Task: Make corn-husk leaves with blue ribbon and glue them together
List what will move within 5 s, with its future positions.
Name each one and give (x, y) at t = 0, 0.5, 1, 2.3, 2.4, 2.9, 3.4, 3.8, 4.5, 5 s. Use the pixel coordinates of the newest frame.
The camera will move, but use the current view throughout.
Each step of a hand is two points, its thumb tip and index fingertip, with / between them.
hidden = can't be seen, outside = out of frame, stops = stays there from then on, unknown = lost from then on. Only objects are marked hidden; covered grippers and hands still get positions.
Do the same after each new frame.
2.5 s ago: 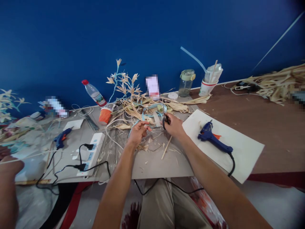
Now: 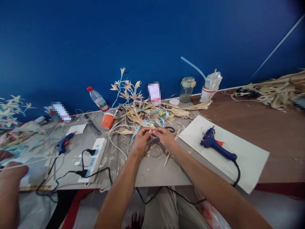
small corn-husk leaf piece: (151, 129) (152, 131) (155, 128) (150, 131) (150, 131) (150, 132) (155, 133) (158, 136) (159, 135) (157, 130)
left hand: (152, 131)/(152, 130) (154, 132)/(153, 134) (150, 131)/(154, 129) (152, 132)/(153, 133) (153, 132)/(153, 133) (153, 133)/(153, 133) (155, 134)/(157, 129) (156, 136)/(156, 136) (158, 137)/(157, 138) (156, 133)/(156, 134)
right hand: (153, 131)/(152, 134) (155, 132)/(151, 130) (158, 128)/(158, 128) (168, 131)/(166, 132) (168, 131)/(166, 133) (170, 131)/(168, 132) (165, 134)/(163, 135) (165, 137)/(163, 138) (163, 135)/(163, 137) (159, 128)/(159, 131)

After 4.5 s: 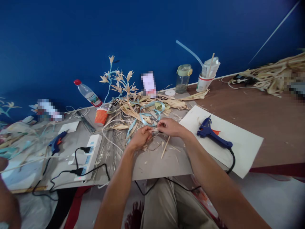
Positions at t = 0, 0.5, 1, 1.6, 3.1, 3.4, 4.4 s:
small corn-husk leaf piece: (155, 128) (152, 124) (149, 121) (147, 123) (147, 123) stops
left hand: (154, 131)/(153, 132) (151, 126)/(151, 128) (148, 124)/(149, 126) (148, 125)/(149, 126) (149, 127)/(149, 128) (149, 126)/(148, 128) (146, 123)/(146, 125)
right hand: (159, 128)/(159, 130) (155, 121)/(155, 124) (158, 120)/(153, 119) (153, 124)/(150, 123) (160, 116)/(159, 112) (153, 123)/(149, 121) (151, 124)/(152, 125)

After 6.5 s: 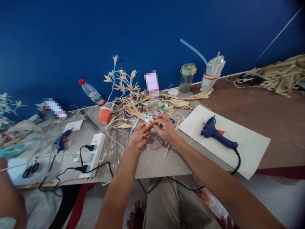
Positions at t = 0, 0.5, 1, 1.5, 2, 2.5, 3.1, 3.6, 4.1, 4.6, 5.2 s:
left hand: (150, 125)/(148, 126) (151, 123)/(151, 125) (153, 125)/(153, 125) (151, 123)/(150, 124) (153, 126)/(153, 127) (152, 126)/(152, 127) (154, 125)/(154, 128) stops

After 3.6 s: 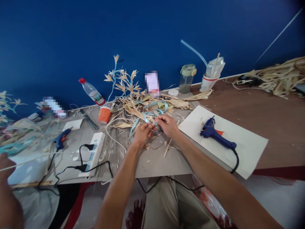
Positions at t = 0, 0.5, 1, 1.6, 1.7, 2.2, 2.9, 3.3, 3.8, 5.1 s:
small corn-husk leaf piece: (153, 122) (152, 121) (152, 121) (152, 121) (152, 121) (152, 121) (152, 121) (152, 121) (151, 121) (144, 123)
left hand: (153, 125)/(154, 127) (153, 124)/(153, 126) (154, 125)/(154, 126) (155, 124)/(154, 126) (155, 124)/(155, 127) (154, 124)/(155, 126) (155, 125)/(155, 126) (154, 124)/(154, 126) (151, 123)/(152, 125) (146, 122)/(145, 123)
right hand: (156, 120)/(155, 121) (155, 122)/(153, 123) (156, 121)/(154, 123) (155, 121)/(155, 123) (155, 121)/(155, 123) (155, 122)/(154, 123) (155, 120)/(155, 122) (155, 121)/(155, 123) (161, 117)/(161, 114) (209, 123)/(205, 121)

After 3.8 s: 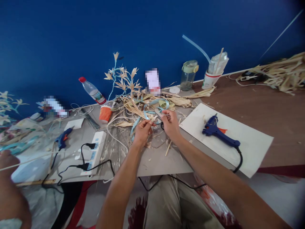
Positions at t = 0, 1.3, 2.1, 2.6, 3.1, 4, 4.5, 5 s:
small corn-husk leaf piece: (152, 119) (145, 122) (149, 120) (151, 120) (152, 120) (152, 121) (152, 121) (151, 119)
left hand: (153, 121)/(153, 123) (147, 120)/(147, 122) (151, 121)/(151, 122) stops
right hand: (163, 115)/(163, 112) (212, 121)/(208, 119) (154, 119)/(149, 119) (154, 119)/(151, 121) (155, 120)/(153, 122) (155, 121)/(156, 123) (155, 121)/(154, 123) (157, 120)/(154, 118)

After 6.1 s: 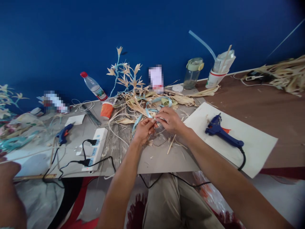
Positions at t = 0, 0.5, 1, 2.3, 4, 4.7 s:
small corn-husk leaf piece: (154, 117) (155, 117) (156, 117) (156, 118) (145, 118) (145, 119)
blue hot glue gun: (220, 130) (220, 130) (220, 130) (220, 130) (219, 130) (260, 108)
left hand: (156, 120)/(155, 123) (155, 120)/(155, 121) (156, 120)/(156, 121) (155, 120)/(155, 122) (148, 118)/(149, 120) (148, 119)/(149, 120)
right hand: (157, 119)/(155, 119) (158, 118)/(156, 119) (160, 118)/(158, 119) (157, 117)/(158, 120) (220, 136)/(224, 134) (243, 119)/(244, 118)

